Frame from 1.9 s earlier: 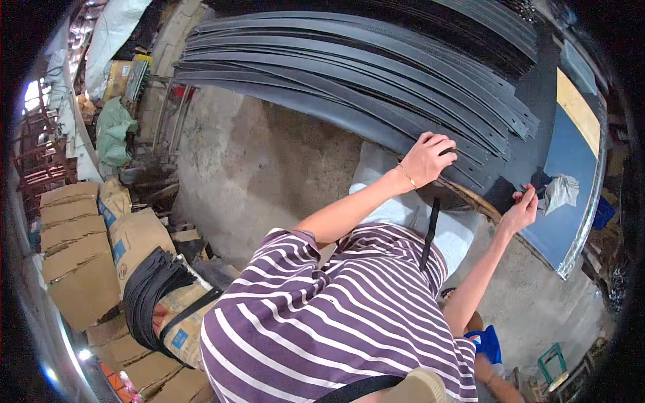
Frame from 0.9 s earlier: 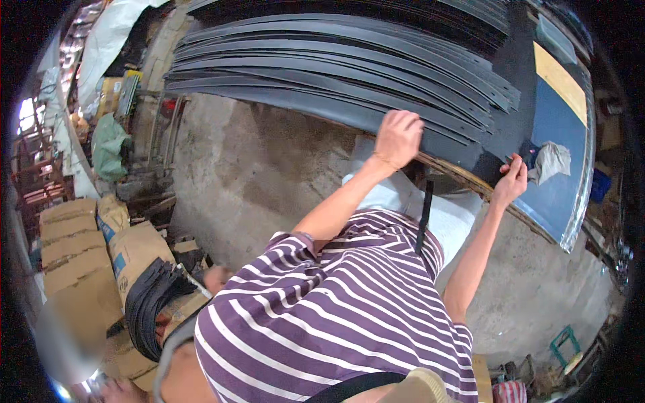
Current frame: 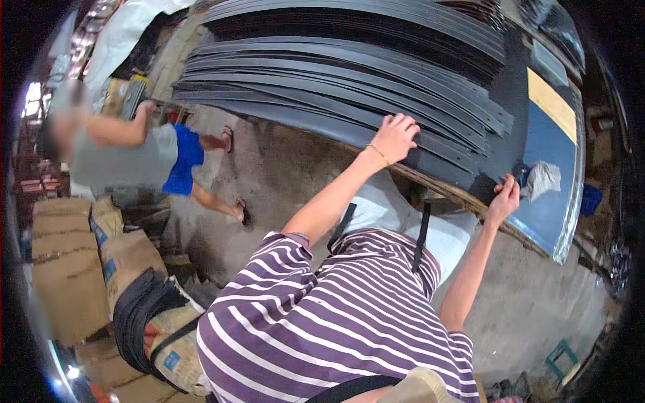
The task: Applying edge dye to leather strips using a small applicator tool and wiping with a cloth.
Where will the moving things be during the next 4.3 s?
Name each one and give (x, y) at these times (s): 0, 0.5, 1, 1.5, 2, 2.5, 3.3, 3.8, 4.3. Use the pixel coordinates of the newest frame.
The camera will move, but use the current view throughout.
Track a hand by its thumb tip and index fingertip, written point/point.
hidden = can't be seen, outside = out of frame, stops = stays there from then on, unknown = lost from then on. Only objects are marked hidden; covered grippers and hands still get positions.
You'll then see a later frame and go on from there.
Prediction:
thin dark green applicator stick with pink tip: (502, 182) (502, 178) (504, 179) (507, 179) (515, 188) (529, 231) (534, 232) (506, 311) (526, 243)
grey wiping cloth: (542, 179) (542, 179) (542, 179) (542, 179) (542, 179) (542, 179) (532, 165) (549, 248) (517, 153)
long black stitched leather strip: hidden hidden (354, 57) (369, 73) (383, 100) (450, 148) (535, 247) stops
left hand: (414, 145)/(417, 131) (418, 146)/(418, 131) (391, 77)/(390, 59) (392, 90)/(394, 82) (439, 161)/(447, 145) (469, 181)/(473, 172) (523, 177)/(524, 166) (542, 244)/(551, 233) (509, 176)/(517, 156)
right hand: (511, 177)/(505, 174) (512, 174)/(505, 171) (512, 176)/(505, 173) (513, 179)/(505, 175) (520, 190)/(519, 184) (525, 235)/(526, 232) (527, 235)/(531, 233) (502, 310)/(503, 311) (526, 246)/(520, 258)

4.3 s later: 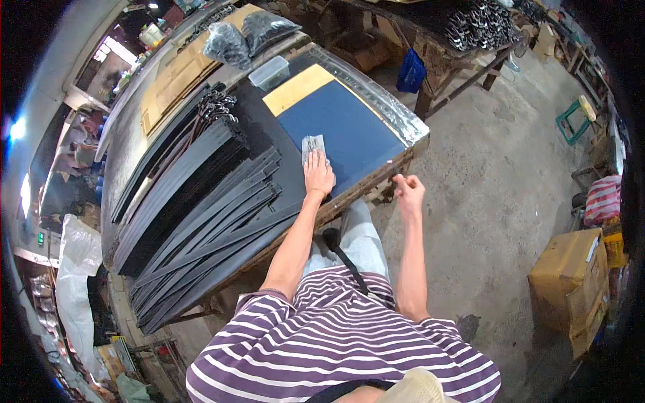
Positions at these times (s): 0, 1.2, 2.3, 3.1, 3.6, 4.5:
thin dark green applicator stick with pink tip: (394, 172) (433, 220) (363, 180) (336, 189) (334, 190) (348, 171)
grey wiping cloth: (313, 150) (324, 160) stops
long black stitched leather strip: (214, 248) (187, 250) (227, 209) (264, 218) (266, 219) (261, 213)
left hand: (330, 166)/(319, 150) (335, 187)/(333, 187) (330, 197)/(328, 194) (324, 202)/(322, 197) (323, 202)/(321, 197) (324, 193)/(322, 190)
right hand: (397, 174)/(406, 185) (431, 225)/(434, 220) (363, 183)/(364, 179) (340, 189)/(339, 186) (337, 191)/(336, 188) (351, 173)/(350, 170)

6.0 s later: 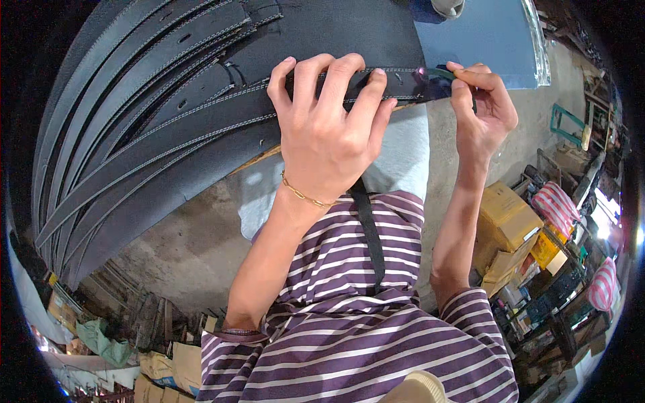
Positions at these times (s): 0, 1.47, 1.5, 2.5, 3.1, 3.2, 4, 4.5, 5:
thin dark green applicator stick with pink tip: (445, 74) (441, 72) (443, 72) (444, 74) (444, 71) (445, 72) (436, 70) (465, 70) (488, 100)
long black stitched leather strip: (207, 121) (226, 116) (226, 116) (239, 114) (249, 113) (249, 113) (241, 126) (175, 194) (175, 194)
left hand: (381, 102)/(380, 79) (380, 100)/(378, 77) (380, 100)/(378, 77) (378, 100)/(378, 77) (376, 98)/(375, 76) (376, 98)/(376, 76) (375, 96)/(374, 75) (378, 74)/(367, 54) outside
right hand: (452, 77)/(454, 71) (451, 76)/(451, 69) (450, 76)/(450, 70) (453, 75)/(453, 71) (449, 75)/(449, 69) (452, 74)/(454, 68) (444, 73)/(446, 68) (473, 81)/(476, 71) (489, 104)/(487, 99)

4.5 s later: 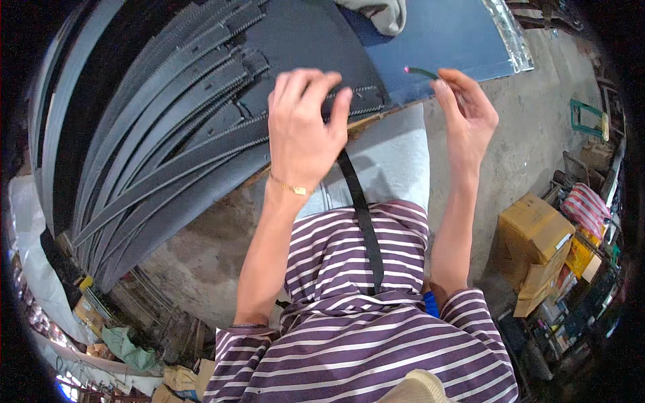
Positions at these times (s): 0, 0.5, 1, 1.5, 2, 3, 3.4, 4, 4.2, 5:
thin dark green applicator stick with pink tip: (428, 75) (471, 100) (473, 85) (474, 77) (489, 94) (491, 128) (501, 116) (425, 63) (422, 68) (418, 70)
grey wiping cloth: (381, 12) outside (375, 34) (250, 58) (384, 25) (296, 46) stops
long black stitched leather strip: (214, 149) (214, 149) (214, 149) (214, 149) (214, 149) (216, 142) (217, 142) (239, 132) stops
left hand: (348, 96)/(337, 83) outside (385, 78)/(379, 63) (279, 93)/(276, 67) (403, 75)/(408, 51) (382, 101)/(396, 74) (385, 103)/(400, 76) (382, 103)/(380, 74) stops
right hand: (437, 83)/(439, 73) (471, 103)/(471, 99) (475, 96)/(477, 87) (459, 90)/(468, 83) (475, 106)/(482, 98) (488, 137)/(490, 131) (497, 128)/(499, 119) (430, 64)/(430, 61) (427, 71)/(429, 66) (428, 72)/(426, 68)

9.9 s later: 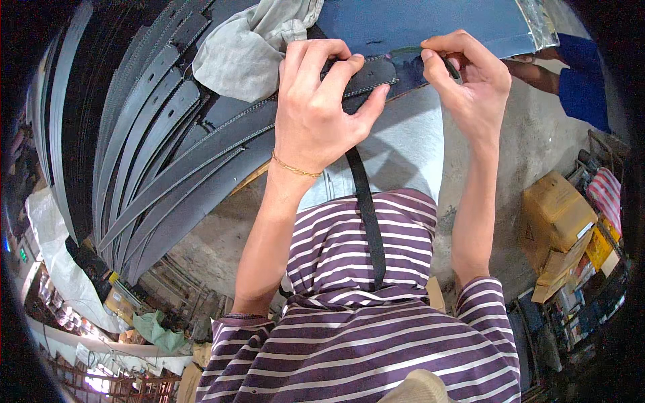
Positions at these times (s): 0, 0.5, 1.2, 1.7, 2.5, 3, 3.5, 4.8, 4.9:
thin dark green applicator stick with pink tip: (417, 49) (417, 48) (417, 48) (416, 46) (477, 69) (492, 107) (490, 91) hidden hidden
grey wiping cloth: (252, 47) (252, 47) (252, 47) (252, 47) (274, 22) (354, 21) (302, 20) outside outside
long black stitched leather strip: (224, 139) (224, 139) (224, 138) (223, 137) (187, 154) stops
right hand: (429, 53)/(425, 46) (428, 53)/(424, 46) (428, 51)/(424, 45) (426, 50)/(423, 43) (489, 80)/(470, 72) (499, 110)/(492, 101) (492, 101)/(491, 91) (487, 74)/(489, 62) (482, 82)/(487, 66)

